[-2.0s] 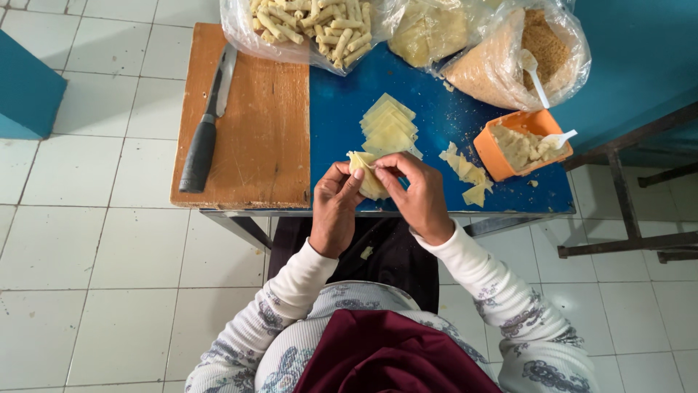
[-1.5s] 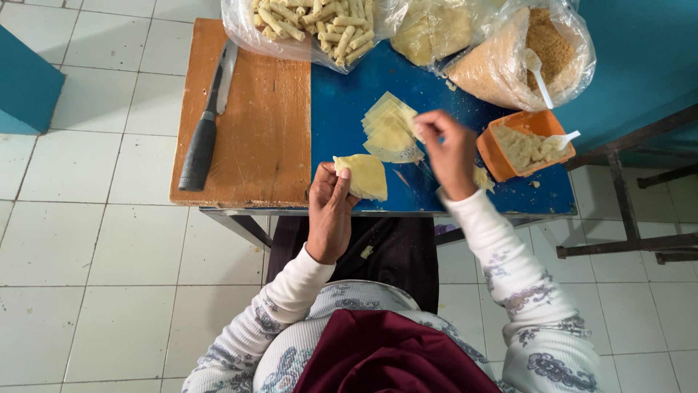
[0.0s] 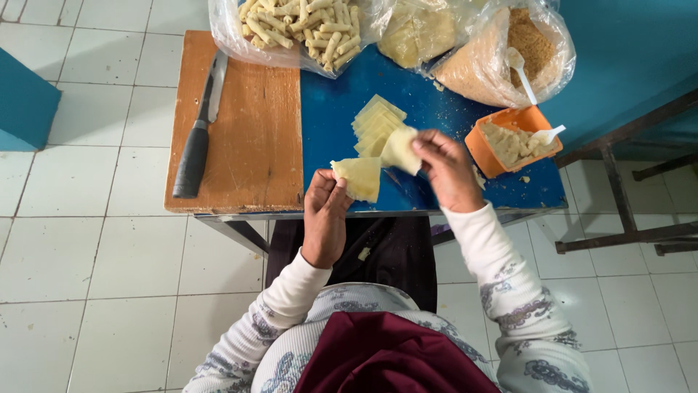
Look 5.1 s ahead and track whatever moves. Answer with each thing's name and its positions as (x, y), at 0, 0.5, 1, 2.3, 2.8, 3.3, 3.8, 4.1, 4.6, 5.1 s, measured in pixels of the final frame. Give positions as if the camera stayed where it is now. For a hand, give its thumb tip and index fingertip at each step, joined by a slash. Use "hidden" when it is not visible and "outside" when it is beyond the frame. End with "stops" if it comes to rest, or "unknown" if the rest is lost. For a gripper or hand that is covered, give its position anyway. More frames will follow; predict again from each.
stack of pale yellow pastry wrappers: (359, 178) (351, 178) (359, 173) (366, 182) (363, 185) (364, 189) (366, 189) (358, 185) (342, 182) (339, 183)
pale yellow square pastry wrapper: (401, 150) (382, 150) (384, 151) (384, 151) (384, 151) (384, 151) (384, 151) (384, 151) hidden hidden
pale yellow square pastry wrapper: hidden hidden hidden hidden hidden hidden (376, 186) (394, 173) (385, 157) (381, 167)
left hand: (341, 181)/(341, 179) (338, 184)/(335, 182) (342, 175)/(350, 175) (362, 187)/(362, 183) (365, 186)/(362, 186) (370, 188)/(364, 188) (367, 189)/(363, 187) (346, 184)/(349, 183) (328, 184)/(326, 184) (326, 185)/(324, 187)
right hand: (416, 143)/(414, 140) (391, 164)/(388, 159) (367, 183)/(374, 167) (373, 187)/(376, 183) (382, 180)/(378, 183) (378, 181)/(374, 184) (390, 175)/(383, 179) (415, 166)/(404, 162) (389, 162)/(392, 163) (392, 167)/(389, 161)

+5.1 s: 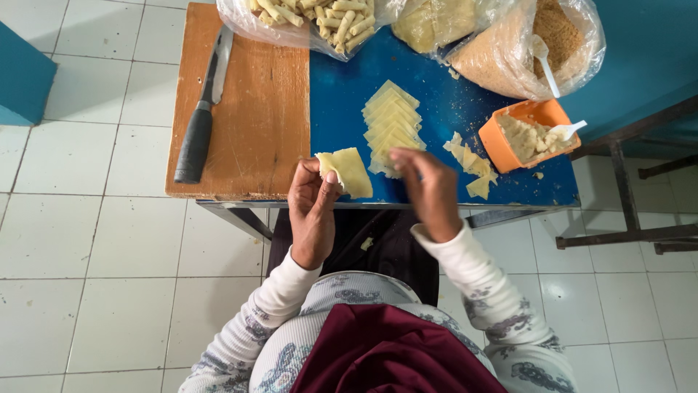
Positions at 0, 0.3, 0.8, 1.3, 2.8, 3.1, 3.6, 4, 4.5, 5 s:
stack of pale yellow pastry wrappers: (346, 171) (347, 171) (354, 172) (370, 180) (366, 161) (365, 165) (373, 177) (358, 174) (340, 175) hidden
pale yellow square pastry wrapper: hidden hidden hidden hidden hidden hidden hidden (413, 162) (393, 170) (394, 162)
left hand: (332, 173)/(329, 175) (334, 172)/(331, 175) (341, 172)/(338, 172) (365, 173)/(363, 174) (349, 166)/(367, 164) (354, 167)/(360, 167) (372, 176)/(367, 172) (346, 172)/(343, 172) (337, 174)/(322, 176) (372, 185)/(356, 162)
right hand: (400, 157)/(398, 150) (418, 156)/(425, 151) (418, 162)/(427, 159) (381, 174)/(381, 171) (369, 169)/(383, 155) (377, 167)/(376, 163) (387, 174)/(380, 176) (441, 154)/(437, 149) (400, 188)/(394, 179) (393, 191)/(395, 181)

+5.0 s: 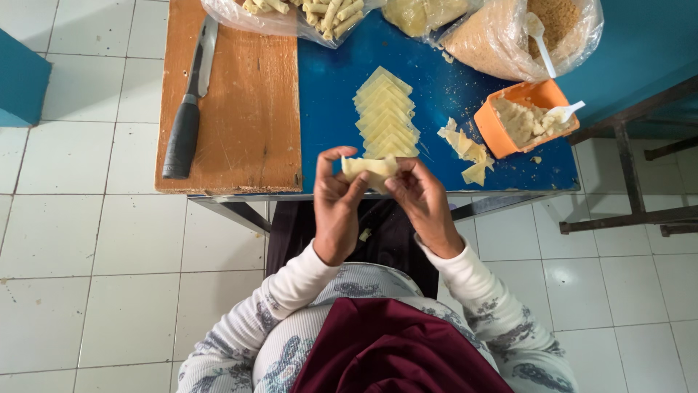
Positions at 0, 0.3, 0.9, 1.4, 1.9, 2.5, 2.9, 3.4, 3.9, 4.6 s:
pale yellow square pastry wrapper: (370, 170) (389, 178) (392, 175) (398, 175) stops
left hand: (368, 175)/(351, 152) (375, 178)/(360, 152) (377, 183)/(384, 161) (385, 199)/(388, 174) (384, 199)/(387, 175) (385, 198)/(387, 174) (385, 199)/(387, 175) (385, 198)/(385, 176) (385, 196)/(384, 173) (381, 193)/(380, 168)
right hand: (389, 181)/(392, 170) (401, 174)/(409, 172) (395, 175)/(408, 151) (501, 171)/(528, 134) (507, 171)/(540, 140) (501, 158)/(517, 146) (492, 156)/(521, 146) (498, 159)/(519, 150) (444, 163)/(438, 145) (437, 159)/(408, 144)

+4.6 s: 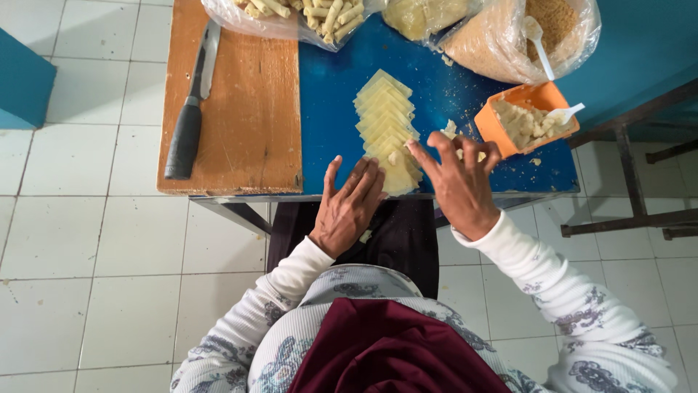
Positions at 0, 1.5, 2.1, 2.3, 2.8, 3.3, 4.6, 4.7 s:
left hand: (381, 195)/(381, 170) (392, 182)/(381, 135) (390, 176)/(374, 138) (391, 171)/(372, 119) (393, 167)/(378, 139) (393, 156)/(377, 115) (397, 150)/(379, 124) (398, 149)/(379, 122)
right hand: (437, 162)/(408, 147) (426, 150)/(392, 129) (429, 145)/(389, 130) (429, 141)/(388, 121) (427, 131)/(399, 105) (416, 129)/(388, 106) (435, 112)/(388, 88) (432, 111)/(392, 85)

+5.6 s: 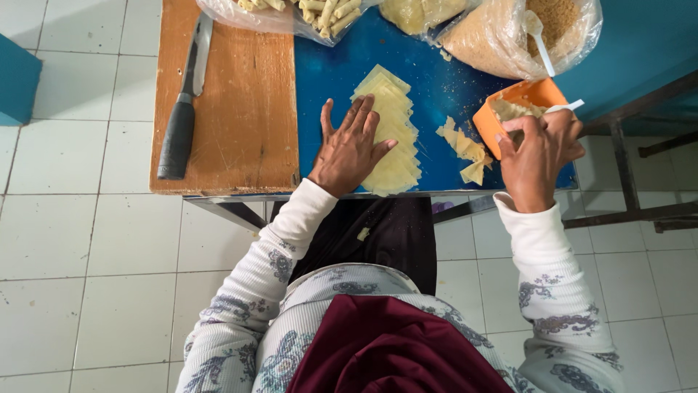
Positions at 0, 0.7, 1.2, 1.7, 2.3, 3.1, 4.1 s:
left hand: (393, 141)/(372, 116) (388, 128)/(373, 95) (390, 126)/(373, 94) (391, 128)/(374, 96) (388, 125)/(372, 97) (386, 131)/(374, 93) (370, 177)/(354, 168)
right hand: (498, 143)/(509, 130) (410, 101)/(383, 85) (422, 91)/(382, 80) (426, 72)/(383, 64) (431, 103)/(394, 75) (543, 66)/(550, 56) (578, 72)/(571, 60)

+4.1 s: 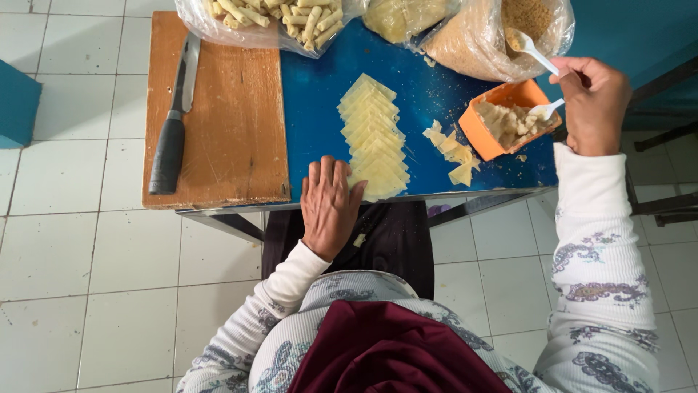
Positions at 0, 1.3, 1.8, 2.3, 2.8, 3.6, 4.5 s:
white plastic spoon: (530, 50) (396, 185) (540, 50) (520, 49) stops
left hand: (363, 184)/(347, 175) (362, 181)/(360, 170) (370, 187)/(367, 163) (371, 203)/(372, 179) (373, 207)/(373, 180) (373, 189)/(371, 183) (375, 178)/(372, 174)
right hand: (562, 71)/(555, 60) (441, 197)/(427, 189) (571, 76)/(562, 65) (424, 187)/(418, 179) (409, 199)/(408, 186) (390, 178)/(390, 177) (380, 186)/(386, 181)

